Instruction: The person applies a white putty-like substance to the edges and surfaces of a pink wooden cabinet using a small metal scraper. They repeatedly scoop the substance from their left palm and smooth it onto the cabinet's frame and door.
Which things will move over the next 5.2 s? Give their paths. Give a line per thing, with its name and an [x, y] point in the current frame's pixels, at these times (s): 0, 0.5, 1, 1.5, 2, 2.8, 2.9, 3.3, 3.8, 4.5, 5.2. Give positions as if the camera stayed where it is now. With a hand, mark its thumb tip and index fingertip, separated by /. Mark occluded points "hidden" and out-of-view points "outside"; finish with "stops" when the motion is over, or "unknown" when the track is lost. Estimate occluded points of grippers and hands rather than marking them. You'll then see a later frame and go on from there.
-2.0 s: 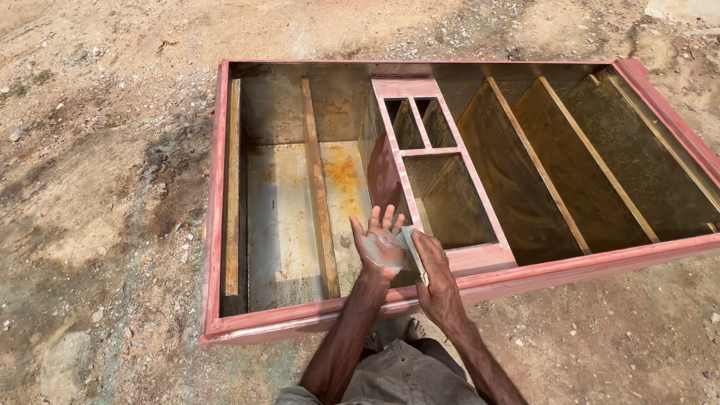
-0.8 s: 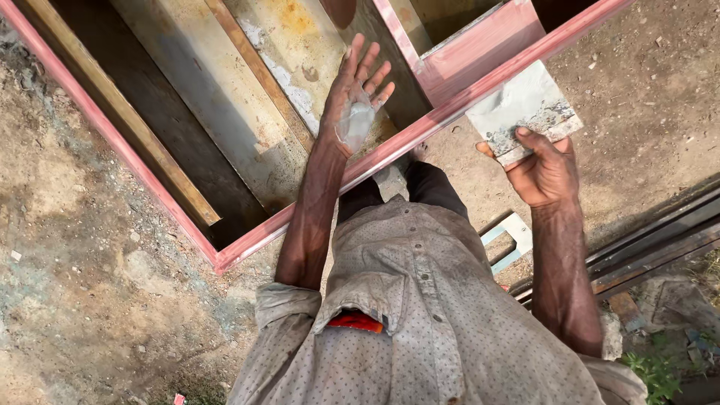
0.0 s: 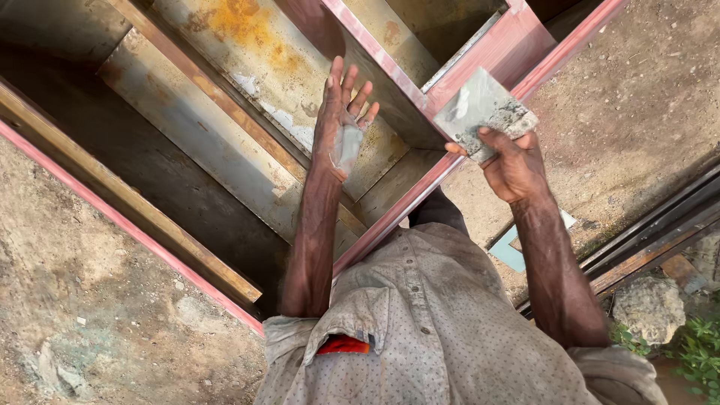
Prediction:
flat metal putty scraper: [484, 114] [506, 5] [491, 20] [490, 24] [461, 51] [415, 74] [420, 84] [384, 169] [496, 30] [484, 10] [487, 17]
left hand: [328, 84]/[336, 60] [303, 141]/[317, 131] [306, 136]/[323, 127] [309, 134]/[327, 126] [305, 135]/[323, 124] [315, 146]/[326, 131] [314, 139]/[325, 122] [341, 76]/[363, 61] [305, 112]/[314, 104] [298, 144]/[311, 135] [298, 145]/[313, 134]
right hand: [482, 131]/[479, 120] [506, 26]/[513, 1] [493, 45]/[507, 15] [489, 46]/[504, 18] [461, 72]/[466, 56] [423, 94]/[434, 79] [424, 101]/[426, 83] [392, 182]/[373, 156] [497, 46]/[494, 39] [483, 37]/[498, 4] [486, 44]/[494, 18]

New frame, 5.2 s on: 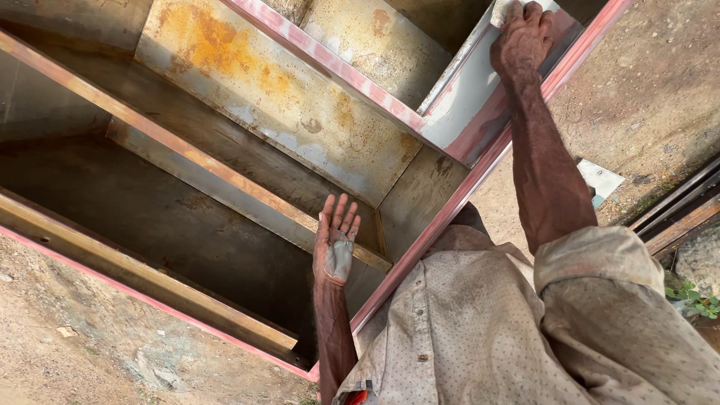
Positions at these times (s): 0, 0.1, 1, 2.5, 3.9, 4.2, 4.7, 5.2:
flat metal putty scraper: [505, 12] [494, 23] [434, 102] [418, 63] [412, 155] [374, 219] outside outside
left hand: [319, 216]/[332, 196] [320, 217]/[333, 197] [319, 225]/[330, 202] [249, 219]/[260, 188] [295, 156]/[317, 107] [287, 129]/[337, 79] [312, 165]/[325, 140] [310, 193]/[323, 169]
right hand: [507, 43]/[514, 11] [497, 52]/[503, 23] [432, 121]/[447, 96] [422, 79]/[434, 73] [415, 174]/[411, 157] [384, 232]/[363, 203] [561, 3]/outside outside

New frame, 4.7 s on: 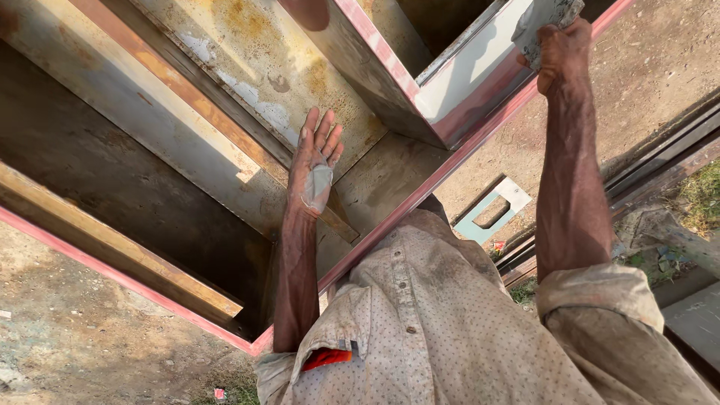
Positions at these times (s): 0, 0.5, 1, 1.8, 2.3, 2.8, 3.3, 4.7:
flat metal putty scraper: [546, 23] [539, 17] [560, 1] [549, 1] [480, 66] [437, 80] [319, 205] outside
left hand: [303, 132]/[315, 110] [290, 164]/[301, 142] [278, 165]/[296, 141] [276, 166]/[296, 139] [262, 192]/[286, 159] [264, 208]/[282, 176] [282, 155]/[306, 134] [265, 143]/[284, 114]
right hand: [540, 34]/[542, 20] [552, 12]/outside outside [553, 3]/[553, 2] [479, 88]/[488, 68] [429, 103]/[438, 81] [343, 223]/[308, 200] outside

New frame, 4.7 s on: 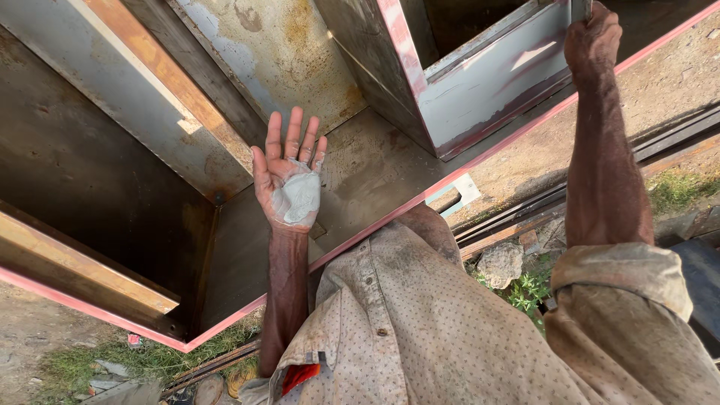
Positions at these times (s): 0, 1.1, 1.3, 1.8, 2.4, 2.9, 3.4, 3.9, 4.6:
flat metal putty scraper: [581, 11] [457, 74] [411, 100] [302, 290] [351, 277] [326, 299] [476, 101] [438, 59] [373, 255]
left hand: [251, 151]/[277, 114] [250, 178]/[277, 139] [251, 185]/[277, 148] [259, 187]/[295, 154] [178, 239]/[214, 193] [200, 210]/[244, 188] [193, 204]/[241, 168] [193, 186]/[233, 144] [291, 146]/[343, 118]
right hand: [591, 22]/[580, 23] [463, 91]/[462, 92] [424, 114]/[425, 123] [313, 293]/[288, 283] [355, 299]/[356, 276] [345, 313]/[326, 302] [466, 114]/[493, 120] [442, 62]/[452, 68] [391, 252]/[371, 248]

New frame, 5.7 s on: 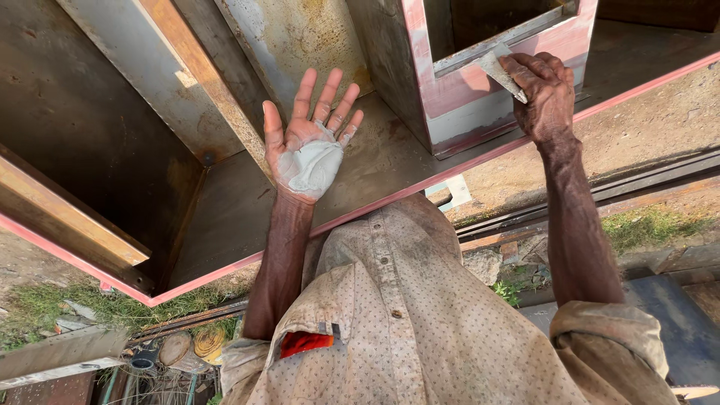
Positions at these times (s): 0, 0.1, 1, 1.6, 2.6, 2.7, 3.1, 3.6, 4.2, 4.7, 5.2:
flat metal putty scraper: [502, 71] [541, 55] [488, 138] [464, 76] [504, 110] [432, 143] [612, 77] [622, 52] [606, 61] [595, 56] [538, 82]
left hand: [263, 105]/[313, 71] [261, 104]/[313, 69] [299, 71]/[361, 16] [243, 114]/[287, 72] [298, 94]/[347, 52] [297, 89]/[351, 40] [241, 98]/[298, 45] [235, 122]/[278, 80] [236, 115]/[282, 76] [236, 120]/[286, 81] [216, 143]/[267, 101]
right hand: [518, 83]/[507, 64] [560, 65]/[549, 46] [479, 154]/[485, 141] [473, 86]/[459, 68] [504, 132]/[507, 110] [438, 159]/[444, 134] [607, 86]/[610, 73] [616, 58]/[620, 49] [611, 87]/[609, 62] [595, 63]/[594, 57] [535, 80]/[538, 80]

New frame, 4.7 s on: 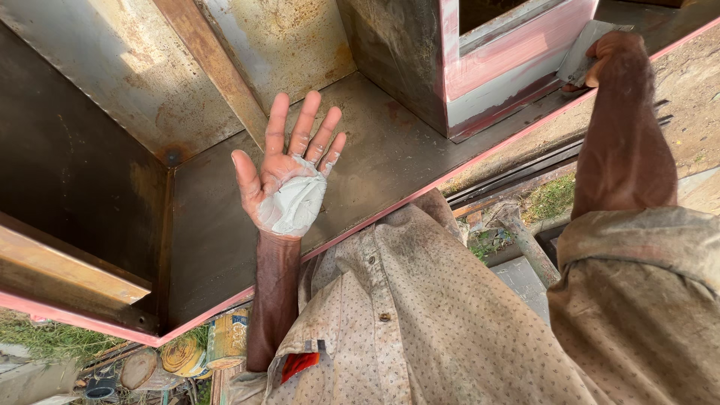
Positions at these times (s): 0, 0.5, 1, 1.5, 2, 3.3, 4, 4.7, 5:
flat metal putty scraper: [586, 52] [532, 78] [494, 89] [383, 206] [358, 242] [593, 57] [602, 52] [516, 80] [460, 108]
left hand: [230, 155]/[286, 98] [209, 189]/[270, 130] [196, 212]/[250, 152] [249, 145]/[289, 105] [166, 204]/[207, 122] [271, 136]/[311, 85] [269, 131]/[312, 84] [250, 153]/[296, 101] [224, 171]/[264, 121]
right hand: [586, 59]/[584, 53] [530, 76]/[532, 76] [489, 87]/[488, 84] [388, 222]/[372, 195] [366, 257]/[351, 236] [592, 72]/[590, 64] [599, 65]/[601, 60] [510, 81]/[514, 79] [458, 115]/[458, 105]

